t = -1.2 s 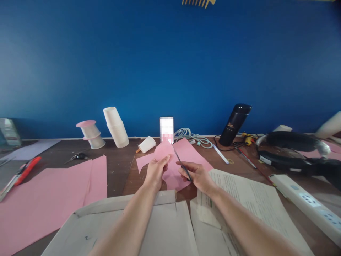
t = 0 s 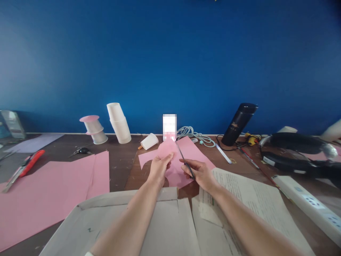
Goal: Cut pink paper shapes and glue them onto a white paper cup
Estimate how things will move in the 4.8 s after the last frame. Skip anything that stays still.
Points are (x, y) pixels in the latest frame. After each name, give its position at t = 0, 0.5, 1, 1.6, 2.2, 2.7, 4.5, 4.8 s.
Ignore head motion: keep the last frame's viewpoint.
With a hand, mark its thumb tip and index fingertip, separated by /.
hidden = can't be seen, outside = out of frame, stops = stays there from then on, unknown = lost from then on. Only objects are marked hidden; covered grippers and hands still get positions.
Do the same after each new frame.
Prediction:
left hand: (173, 153)/(171, 156) (174, 154)/(171, 157) (174, 153)/(172, 157) (175, 154)/(173, 157) (174, 154)/(173, 157) (174, 154)/(172, 157) (168, 153)/(165, 150) (167, 153)/(164, 152)

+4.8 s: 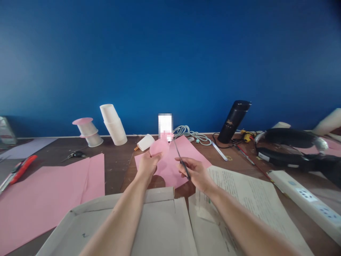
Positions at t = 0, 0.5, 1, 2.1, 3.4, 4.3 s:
left hand: (162, 153)/(160, 152) (162, 149)/(159, 147) (163, 150)/(161, 148) (168, 153)/(167, 152) stops
right hand: (179, 164)/(176, 158) (176, 168)/(173, 163) (176, 168)/(173, 164) (177, 166)/(174, 162) stops

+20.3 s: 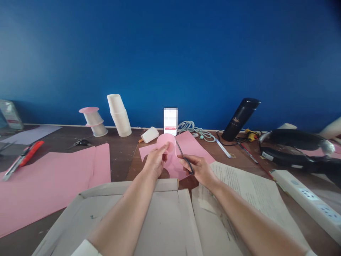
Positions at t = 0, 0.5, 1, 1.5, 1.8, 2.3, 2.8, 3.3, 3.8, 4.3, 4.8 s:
left hand: (169, 142)/(166, 147) (172, 143)/(170, 146) (171, 142)/(168, 146) (172, 144)/(169, 147) stops

